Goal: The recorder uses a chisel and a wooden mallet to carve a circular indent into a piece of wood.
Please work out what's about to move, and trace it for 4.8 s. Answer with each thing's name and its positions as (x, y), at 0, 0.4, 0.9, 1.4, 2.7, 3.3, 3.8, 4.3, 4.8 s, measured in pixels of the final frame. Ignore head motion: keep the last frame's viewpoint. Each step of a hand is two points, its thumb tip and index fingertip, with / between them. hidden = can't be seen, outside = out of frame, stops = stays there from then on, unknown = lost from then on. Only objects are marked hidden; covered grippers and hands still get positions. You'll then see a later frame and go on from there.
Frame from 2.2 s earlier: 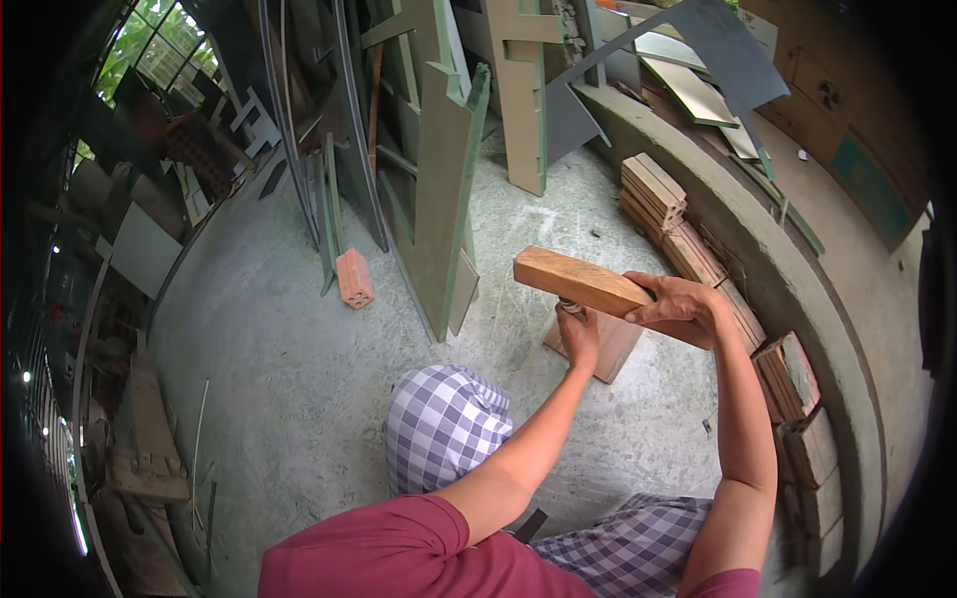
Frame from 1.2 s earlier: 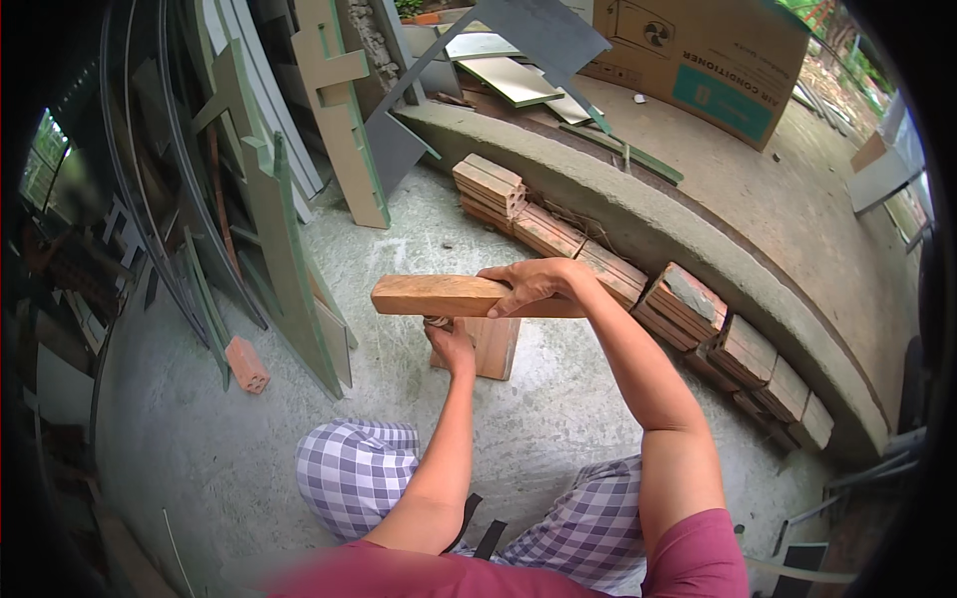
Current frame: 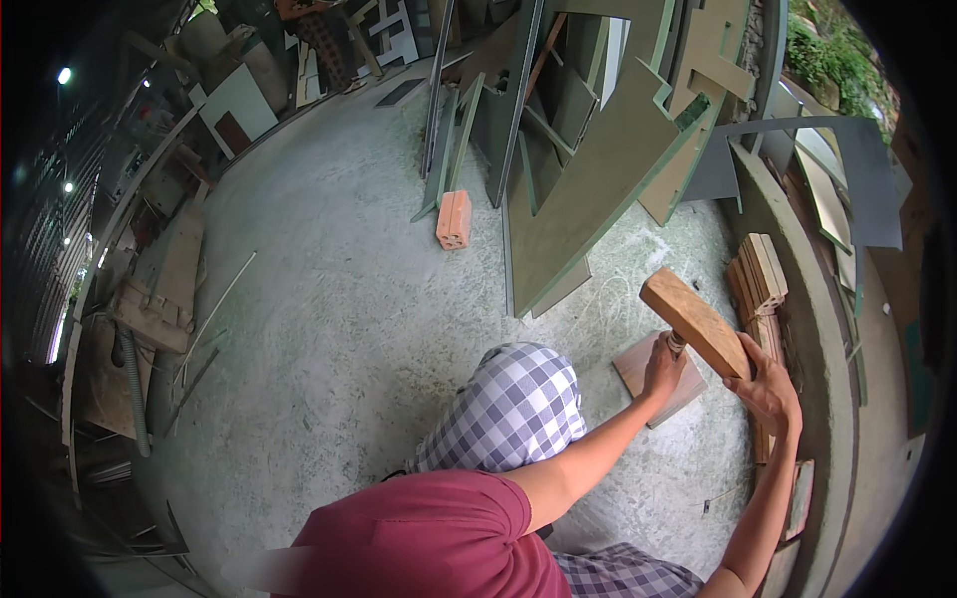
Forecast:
long wooden block mallet: (721, 348) (728, 353) (721, 352) (719, 349) (731, 340) (727, 356) (725, 341) (781, 309) (765, 312)
left hand: (681, 352)/(671, 333) (692, 355)/(683, 336) (687, 352)/(677, 331) (684, 344)/(673, 331) (686, 338)/(670, 320) (691, 352)/(686, 333) (688, 344)/(680, 324) stops
right hand: (731, 390)/(741, 332) (732, 396)/(746, 341) (729, 393)/(736, 342) (728, 389)/(733, 343) (729, 380)/(750, 337) (729, 397)/(746, 350) (732, 378)/(746, 336) (770, 353)/(796, 295) (755, 362)/(779, 302)

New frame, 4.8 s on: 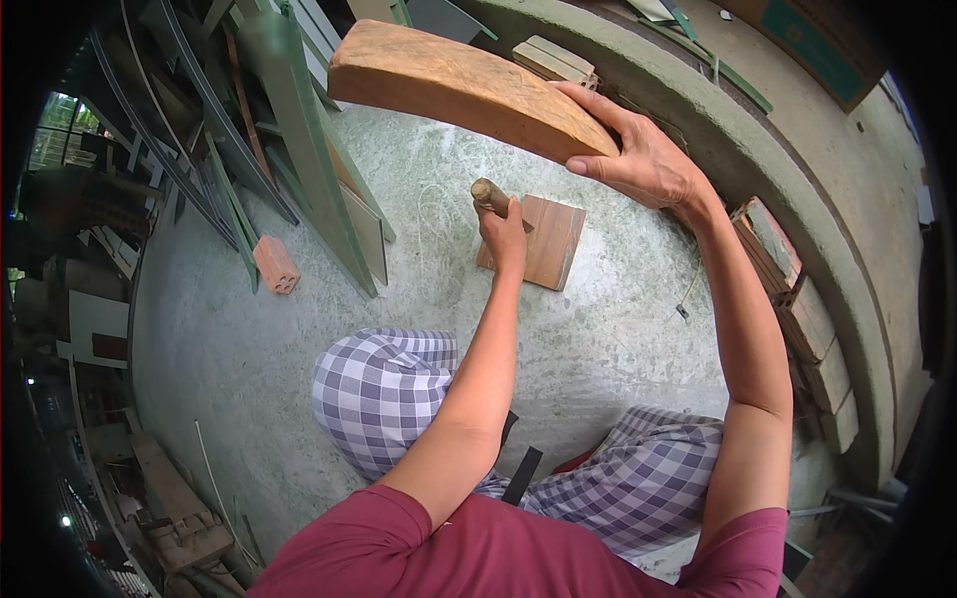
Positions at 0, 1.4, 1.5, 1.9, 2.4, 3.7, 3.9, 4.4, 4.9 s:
long wooden block mallet: (538, 117) (565, 156) (561, 155) (577, 146) (575, 164) (612, 154) (611, 152) (614, 107) (587, 116)
chisel with wooden handle: (501, 206) (533, 184) (532, 183) (542, 182) (527, 188) stops
left hand: (513, 199)/(494, 195) (546, 181)/(525, 174) (544, 180)/(524, 173) (552, 184)/(533, 176) (541, 189)/(519, 183) (543, 188)/(521, 181) stops
right hand: (564, 180)/(557, 92) (594, 191)/(578, 136) (591, 189)/(577, 133) (616, 177)/(593, 116) (596, 201)/(590, 145) (623, 183)/(627, 131) (620, 184)/(625, 130) (619, 125)/(606, 85) (583, 137)/(588, 76)

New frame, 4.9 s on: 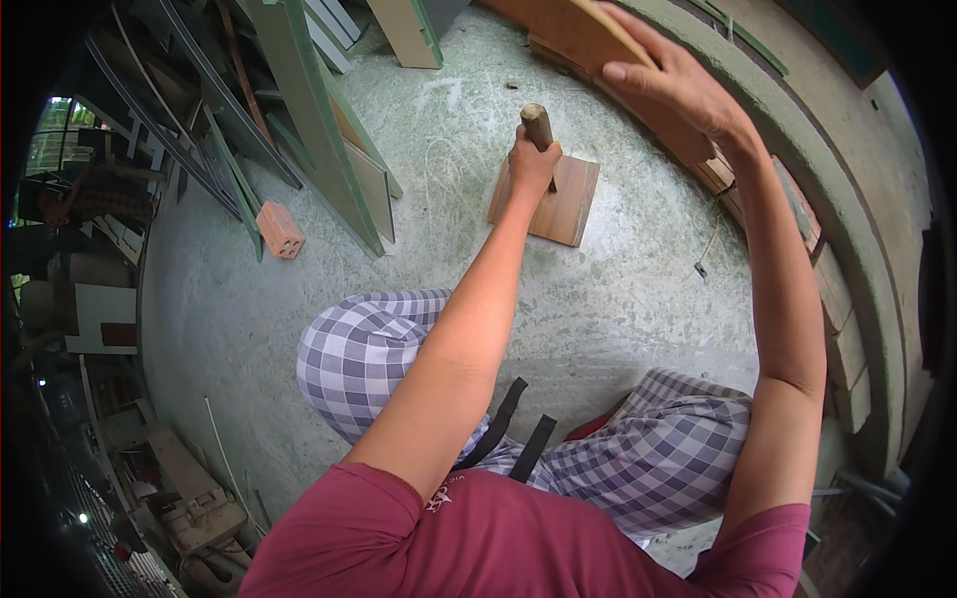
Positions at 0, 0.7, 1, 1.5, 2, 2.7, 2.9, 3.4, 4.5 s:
long wooden block mallet: (606, 57) (612, 84) (618, 85) (610, 90) (607, 70) (639, 63) (598, 88) (591, 116) (617, 100)
chisel with wooden handle: (541, 141) (537, 133) (540, 140) (544, 142) (550, 144) (555, 146) (562, 146) (564, 150) (579, 144)
left hand: (557, 143)/(539, 132) (553, 136)/(533, 124) (556, 143)/(537, 130) (558, 148)/(542, 137) (562, 153)/(552, 138) (565, 154)/(555, 138) (570, 155)/(561, 140) (582, 162)/(568, 133) (590, 152)/(565, 128)
right hand: (602, 76)/(604, 17) (615, 115)/(616, 59) (624, 115)/(629, 62) (617, 122)/(620, 66) (612, 110)/(612, 42) (622, 80)/(615, 9) (620, 125)/(618, 57) (639, 149)/(618, 98) (646, 122)/(642, 64)

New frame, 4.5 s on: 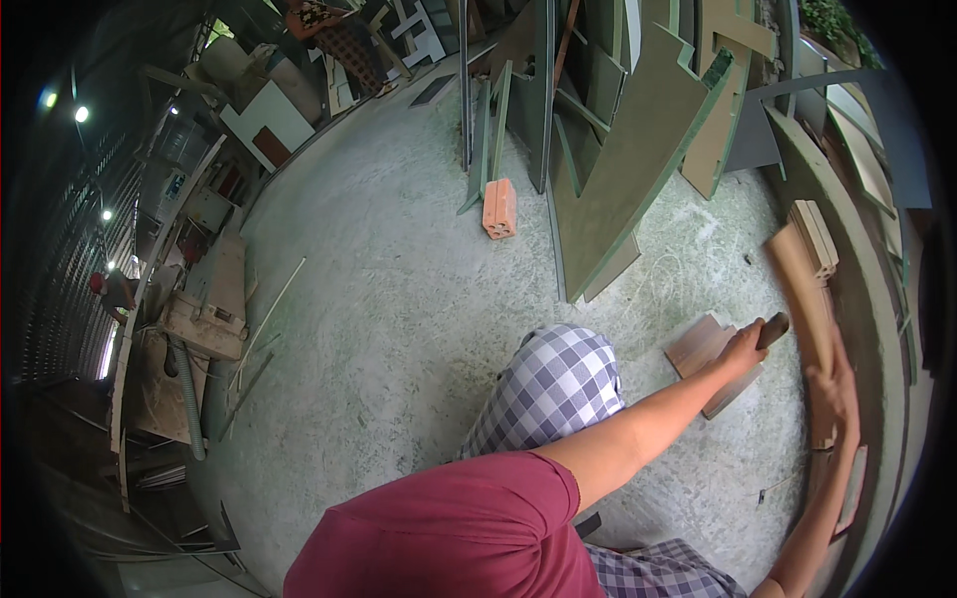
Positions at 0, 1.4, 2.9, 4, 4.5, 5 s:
long wooden block mallet: (812, 332) (802, 338) (846, 319) (849, 325) (802, 352) (836, 373)
left hand: (764, 353)/(762, 322) (762, 349)/(757, 325) (759, 354)/(761, 329) (763, 357)/(757, 331) (757, 363)/(756, 336) (764, 371)/(767, 350)
right hand: (819, 362)/(841, 318) (796, 369)/(820, 329) (825, 358)/(858, 312) (828, 347)/(862, 300) (800, 391)/(819, 344) (805, 425)/(843, 388)

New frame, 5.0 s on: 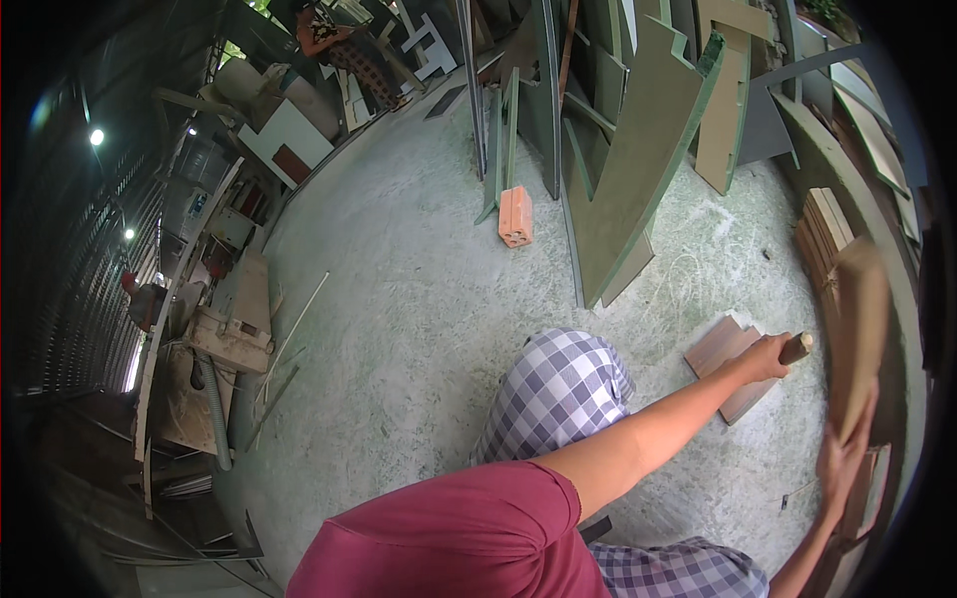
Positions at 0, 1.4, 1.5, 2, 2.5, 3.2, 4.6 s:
long wooden block mallet: (858, 366) (790, 264) (794, 292) (801, 320) (799, 327) (795, 329) (786, 305)
chisel with wooden handle: (783, 354) (704, 317) (703, 312) (695, 319) (706, 317) (703, 323) (692, 316)
left hand: (784, 369)/(787, 346) (716, 319)/(708, 321) (718, 317)/(711, 319) (703, 323)/(705, 310) (717, 330)/(709, 309) (716, 334)/(707, 319) (703, 318)/(694, 309)
right hand: (827, 426)/(865, 382) (781, 366)/(837, 268) (776, 383)/(835, 293) (781, 398)/(835, 331) (777, 394)/(829, 330) (771, 387)/(823, 323) (779, 347)/(810, 292)

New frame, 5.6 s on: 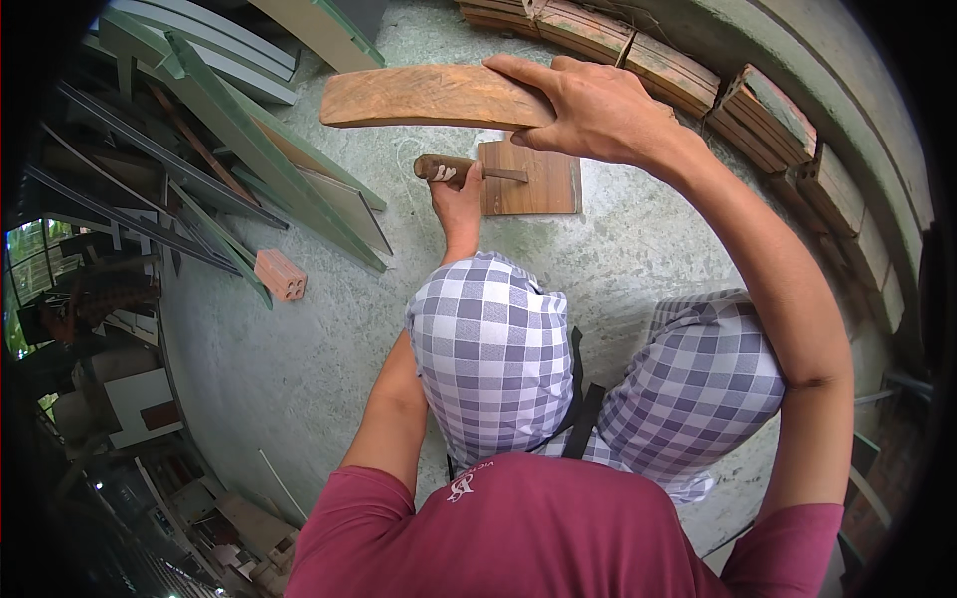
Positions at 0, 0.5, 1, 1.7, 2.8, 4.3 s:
long wooden block mallet: (493, 99) (495, 102) (421, 107) (557, 57) (737, 201) (734, 195)
chisel with wooden handle: (464, 170) (462, 168) (448, 163) (475, 119) (610, 176) (612, 178)
left hand: (475, 165)/(458, 164) (475, 162)/(454, 162) (479, 159)/(453, 151) (484, 129)/(470, 109) (624, 188)/(623, 159) (624, 186)/(625, 162)
right hand: (531, 135)/(501, 66) (523, 140)/(495, 64) (477, 153)/(438, 68) (566, 102)/(577, 29) (722, 235)/(751, 203) (722, 238)/(747, 204)

